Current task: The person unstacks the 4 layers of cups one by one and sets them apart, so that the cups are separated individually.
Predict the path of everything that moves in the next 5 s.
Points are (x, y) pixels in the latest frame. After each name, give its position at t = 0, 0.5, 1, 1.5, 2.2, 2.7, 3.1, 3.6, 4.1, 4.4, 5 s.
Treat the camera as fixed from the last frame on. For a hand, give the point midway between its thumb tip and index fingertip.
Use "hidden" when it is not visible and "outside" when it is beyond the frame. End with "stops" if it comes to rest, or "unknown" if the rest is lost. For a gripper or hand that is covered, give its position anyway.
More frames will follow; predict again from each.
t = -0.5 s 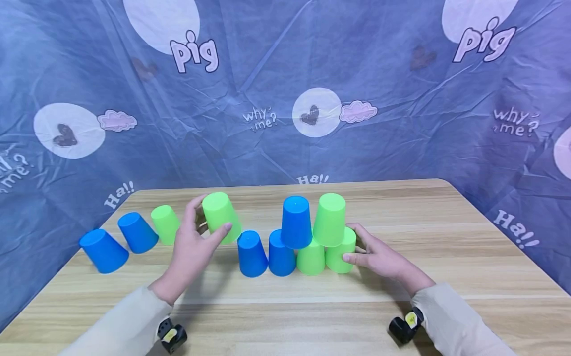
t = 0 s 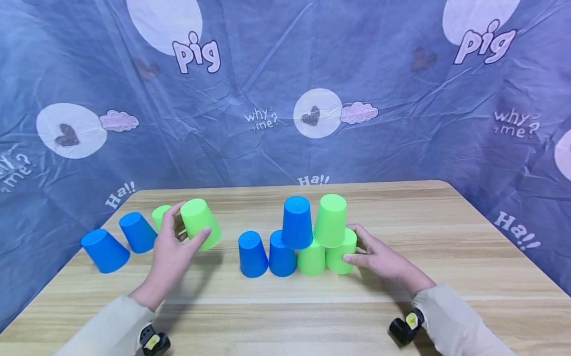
green plastic cup: (201, 222) (176, 231) (153, 244) (138, 254) (135, 259) stops
left hand: (198, 217) (169, 224) (145, 240) (130, 250) (123, 256) (125, 257) (122, 246) (140, 223) (202, 210) (246, 205) (299, 206)

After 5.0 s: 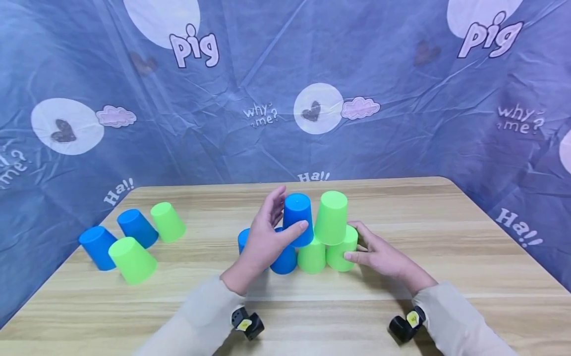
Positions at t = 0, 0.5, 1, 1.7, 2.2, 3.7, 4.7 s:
blue plastic cup: (298, 219) (298, 218) (297, 218) (277, 209) (255, 204) (180, 219) (174, 238)
left hand: (300, 204) (307, 204) (307, 205) (284, 196) (258, 189) (175, 204) (168, 225)

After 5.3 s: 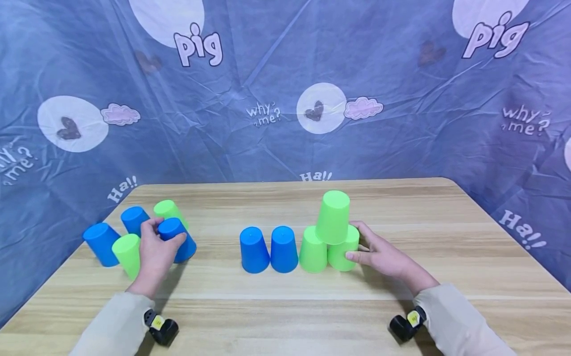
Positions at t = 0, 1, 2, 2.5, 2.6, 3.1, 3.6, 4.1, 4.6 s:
left hand: (171, 228) (167, 218) (239, 211) (282, 211) (289, 211) (319, 210) (336, 204) (342, 208) (343, 208)

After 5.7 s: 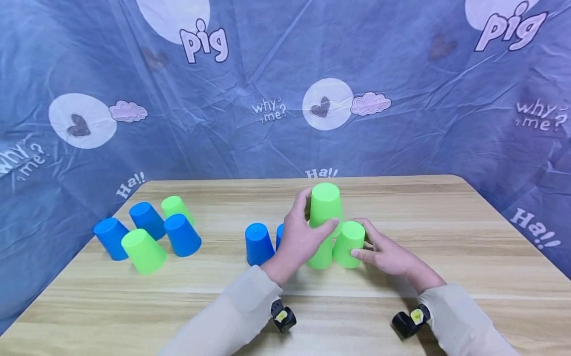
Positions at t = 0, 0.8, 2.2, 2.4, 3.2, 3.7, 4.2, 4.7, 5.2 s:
green plastic cup: (326, 208) (298, 209) (206, 203) (182, 206) (84, 239) (67, 268) (91, 278) (101, 276) (99, 276)
left hand: (336, 204) (305, 205) (208, 200) (182, 202) (79, 240) (59, 273) (77, 276) (88, 277) (86, 277)

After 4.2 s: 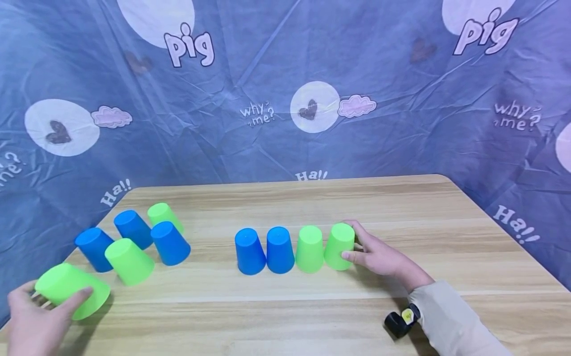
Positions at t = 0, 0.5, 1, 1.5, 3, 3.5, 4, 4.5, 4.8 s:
left hand: (57, 289) (69, 289) (67, 289) (70, 290) (128, 218) (180, 216) (224, 227) (250, 237) (256, 240)

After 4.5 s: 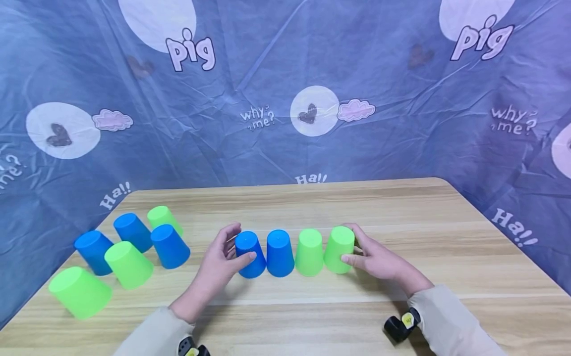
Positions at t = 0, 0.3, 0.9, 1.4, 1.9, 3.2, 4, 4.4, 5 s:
blue plastic cup: (251, 254) (250, 253) (250, 254) (250, 254) (236, 248) (170, 272) (125, 300) (121, 303) (116, 303)
left hand: (250, 240) (256, 242) (257, 244) (256, 243) (241, 237) (170, 259) (122, 284) (116, 288) (113, 291)

